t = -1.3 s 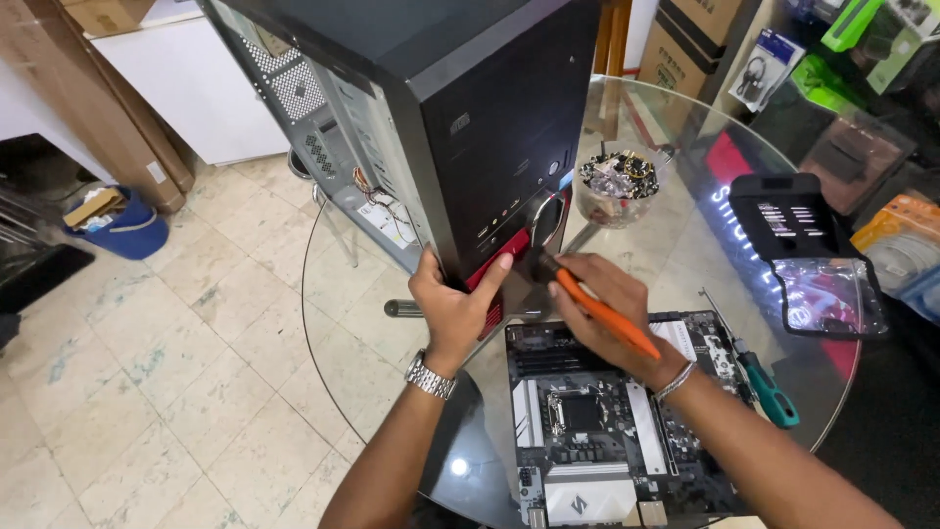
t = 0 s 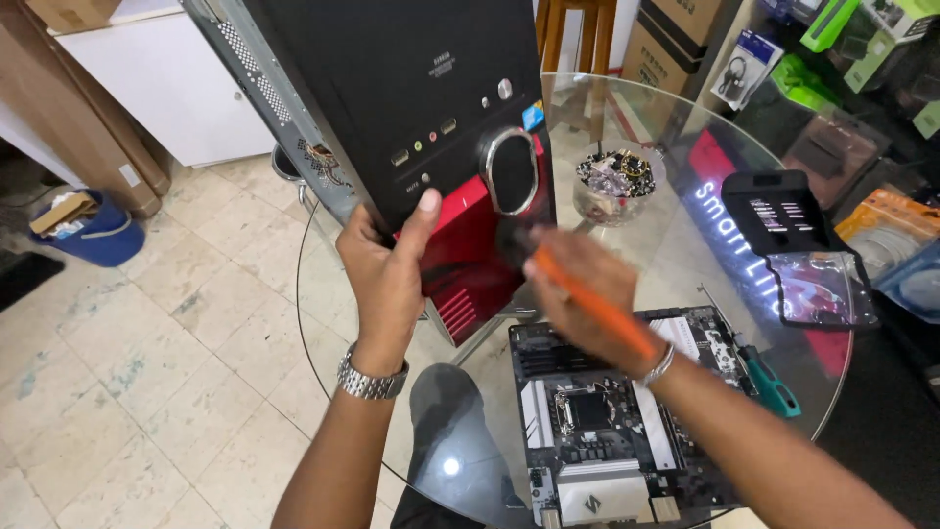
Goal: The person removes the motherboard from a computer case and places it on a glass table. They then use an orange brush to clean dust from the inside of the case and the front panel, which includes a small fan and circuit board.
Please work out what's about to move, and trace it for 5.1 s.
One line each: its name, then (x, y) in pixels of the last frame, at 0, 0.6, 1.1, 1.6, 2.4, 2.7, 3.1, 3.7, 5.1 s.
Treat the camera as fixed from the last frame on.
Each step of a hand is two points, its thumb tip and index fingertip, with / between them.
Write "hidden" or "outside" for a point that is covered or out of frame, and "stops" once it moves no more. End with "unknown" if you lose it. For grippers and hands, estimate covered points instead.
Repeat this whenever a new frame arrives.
black and red computer case: (411, 132) (420, 162) (417, 166) (394, 174) (411, 165) (415, 166) (415, 149) (413, 155) (395, 150)
orange-handled brush: (576, 291) (598, 260) (616, 261) (596, 263) (587, 285) (599, 230) (517, 345) (556, 300) (571, 251)
left hand: (440, 197)/(418, 207) (437, 233)/(413, 230) (417, 247)/(396, 244) (386, 218)/(368, 218) (416, 212)/(395, 205) (440, 260)/(415, 250) (460, 284)/(434, 273) (461, 294)/(435, 284) (460, 309)/(439, 289)
right hand: (535, 245)/(539, 229) (536, 227)/(540, 210) (557, 228)/(559, 211) (541, 241)/(546, 221) (548, 253)/(549, 235) (545, 200)/(552, 172) (489, 263)/(494, 239) (509, 232)/(515, 204) (484, 165)/(488, 129)

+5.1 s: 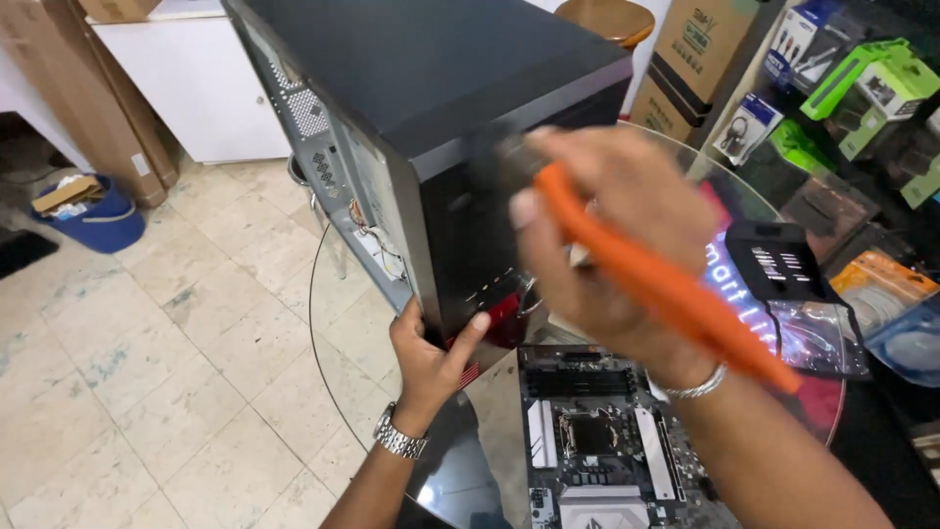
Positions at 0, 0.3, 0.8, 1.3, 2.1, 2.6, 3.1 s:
black and red computer case: (433, 162) (431, 163) (462, 180) (468, 188) (471, 224) stops
orange-handled brush: (624, 257) (749, 153) (779, 241) (708, 293) (664, 284) stops
black and white motherboard: (624, 441) (624, 441) (624, 441) (624, 441) (624, 441) (606, 424) (605, 421)
left hand: (485, 316)/(464, 295) (488, 318)/(466, 303) (507, 313)/(472, 316) (542, 289)/(508, 294) (484, 344)/(463, 333) (568, 465)/(591, 393) (571, 463)/(589, 394)
right hand: (550, 175)/(556, 144) (591, 120)/(591, 90) (719, 229)/(727, 217) (705, 298)/(690, 267) (761, 448)/(767, 444) unknown

